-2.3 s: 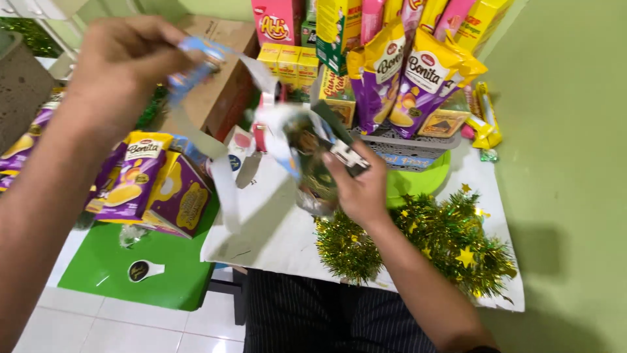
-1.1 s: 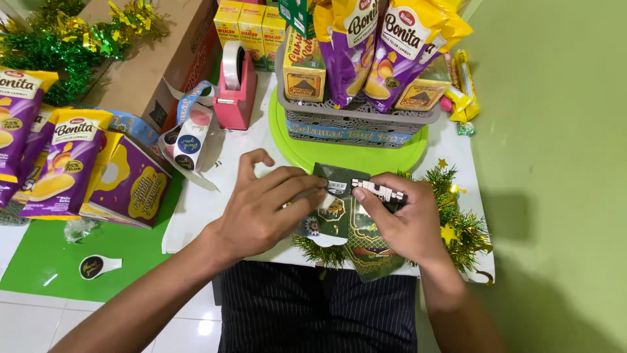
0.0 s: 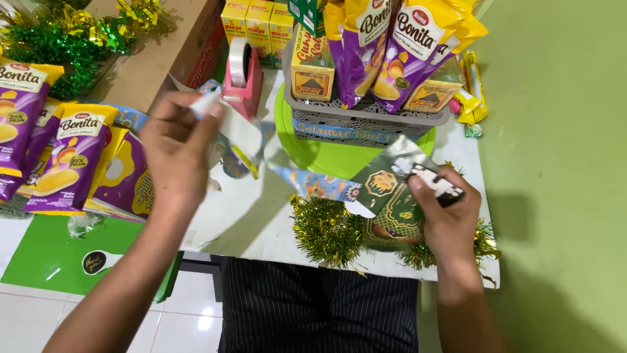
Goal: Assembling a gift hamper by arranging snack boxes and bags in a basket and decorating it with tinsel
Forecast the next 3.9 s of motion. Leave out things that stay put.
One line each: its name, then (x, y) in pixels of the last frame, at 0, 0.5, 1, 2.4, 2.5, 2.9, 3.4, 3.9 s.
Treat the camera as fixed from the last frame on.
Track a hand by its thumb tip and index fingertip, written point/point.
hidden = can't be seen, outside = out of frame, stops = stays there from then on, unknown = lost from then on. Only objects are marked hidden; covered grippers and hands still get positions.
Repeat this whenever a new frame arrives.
stack of decorative envelopes: (397, 194) (404, 198) (397, 202) (400, 183) (398, 182) (372, 275) (408, 266) (451, 230)
crumpled blue greeting ribbon: (260, 157) (332, 182) (341, 202) (289, 167) (289, 167) (271, 160) (249, 151) (280, 172)
green and gold tinsel garland: (353, 233) (353, 233) (353, 233) (353, 233) (353, 233) (353, 233) (405, 199) (406, 234)
left hand: (220, 107)/(211, 104) (329, 208)/(325, 150) (352, 197)/(350, 198) (240, 141)/(229, 98) (292, 184)/(293, 140) (294, 198)/(295, 197) (265, 188)/(266, 183) (264, 202)/(284, 180)
right hand: (415, 180)/(415, 185) (422, 188)/(435, 203) (413, 176)/(421, 195) (420, 164)/(428, 169) (417, 164)/(425, 169) (350, 253)/(341, 210) (399, 249)/(390, 221) (476, 216)/(489, 200)

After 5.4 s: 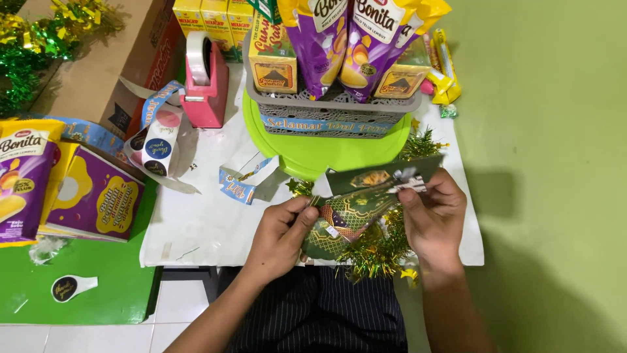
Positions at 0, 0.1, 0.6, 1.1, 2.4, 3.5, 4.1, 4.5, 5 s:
stack of decorative envelopes: (355, 208) (326, 216) (298, 184) (326, 198) (317, 212) (325, 220) (339, 229) (340, 238) (344, 223)
left hand: (309, 207)/(318, 218) (291, 196)/(301, 208) (297, 197)/(296, 189) (344, 216)/(345, 190) (314, 226)/(318, 203) (326, 230)/(330, 215) (333, 235)/(346, 227) (350, 258)/(348, 238) (365, 266)/(366, 229)
right hand: (403, 191)/(411, 187) (423, 199)/(431, 197) (477, 215)/(463, 185) (436, 184)/(428, 181) (374, 250)/(364, 240) (398, 229)/(401, 207) (387, 200)/(398, 191) (388, 203)/(397, 200) (384, 216)/(398, 219)

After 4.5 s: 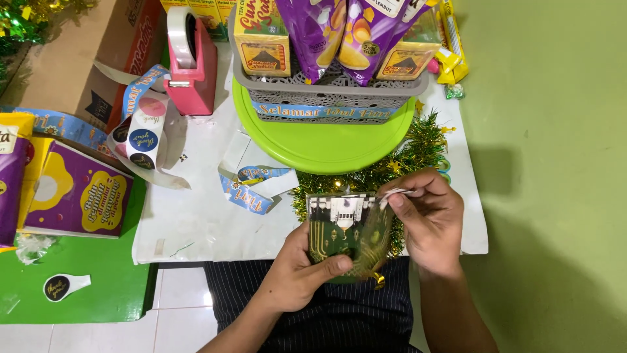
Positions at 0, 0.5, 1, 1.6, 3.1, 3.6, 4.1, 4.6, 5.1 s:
stack of decorative envelopes: (341, 233) (344, 219) (362, 216) (322, 166) (297, 187) (331, 236) (360, 243) (345, 233) (368, 237)
left hand: (351, 255)/(349, 233) (368, 266)/(368, 224) (367, 222)/(370, 210) (327, 174)/(328, 159) (304, 177)/(313, 163) (330, 206)/(337, 219) (364, 216)/(392, 198) (344, 208)/(360, 220) (361, 217)/(372, 218)
right hand: (392, 195)/(402, 192) (388, 211)/(403, 214) (392, 238)/(403, 243) (387, 256)/(399, 269) (407, 221)/(398, 212) (424, 177)/(415, 177) (424, 169)/(423, 148) (456, 187)/(473, 156) (422, 196)/(433, 191)

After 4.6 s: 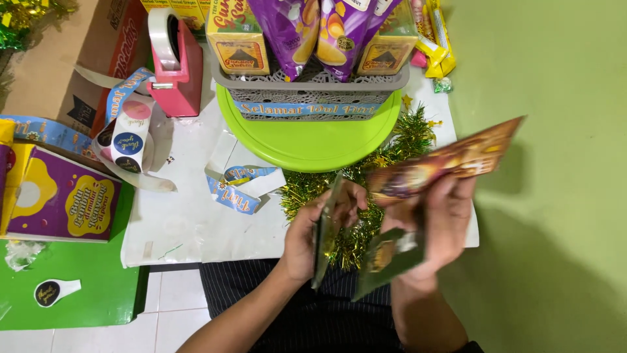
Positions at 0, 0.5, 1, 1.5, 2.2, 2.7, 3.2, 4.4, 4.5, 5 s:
stack of decorative envelopes: (328, 231) (352, 235) (196, 241) (263, 240) (246, 238) (248, 244) (237, 252) (128, 281) (135, 264) (10, 47)
left hand: (326, 207)/(344, 218) (342, 215)/(356, 215) (136, 249)/(215, 186) (252, 242)/(276, 188) (252, 256)/(262, 201) (243, 235)/(239, 240) (230, 256)/(219, 243) (102, 283)/(98, 257) (101, 260)/(92, 227) (220, 187)/(215, 187)
right hand: (437, 182)/(453, 149) (399, 192)/(411, 186) (425, 170)/(381, 168) (312, 217)/(290, 192) (263, 245)/(261, 202) (264, 247)/(263, 237) (249, 267)/(249, 223) (168, 276)/(158, 249) (181, 261)/(170, 219) (87, 42)/(64, 17)

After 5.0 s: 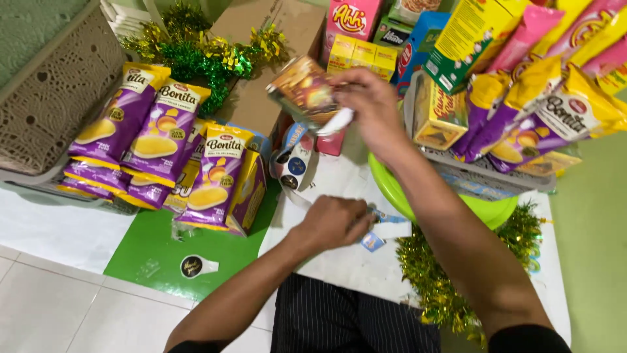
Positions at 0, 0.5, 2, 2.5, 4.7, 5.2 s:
stack of decorative envelopes: (309, 94) (248, 112) (262, 109) stops
blue Selamat Idul Fitri ribbon strip: (257, 142) (257, 142) (239, 96) (257, 113) hidden hidden
purple and yellow Bonita snack bag: (216, 176) (216, 176) (216, 176) (190, 248) (107, 151) (110, 153)
left hand: (371, 221)/(359, 218) (364, 216)/(349, 218) (372, 284)/(363, 268) (381, 323)/(378, 313) (227, 178)/(187, 117) (144, 125)/(104, 126)
right hand: (338, 98)/(332, 80) (268, 110)/(261, 98) (256, 87)/(245, 72) (213, 248)/(189, 236) unknown

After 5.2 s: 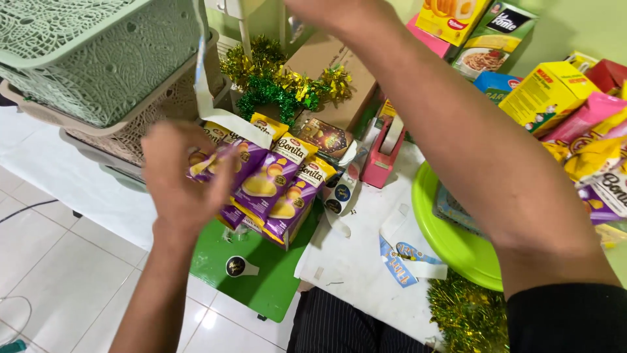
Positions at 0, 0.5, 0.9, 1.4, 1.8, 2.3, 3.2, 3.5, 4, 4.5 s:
blue Selamat Idul Fitri ribbon strip: hidden (463, 91) (560, 315) outside outside outside outside outside outside (513, 351)
left hand: (243, 148)/(214, 144) (331, 203)/(311, 174) outside/(480, 316) outside outside/(508, 352) (500, 344)/(503, 341) (508, 347)/(510, 337) (508, 344)/(515, 341) (512, 351)/outside (503, 337)/(509, 334)

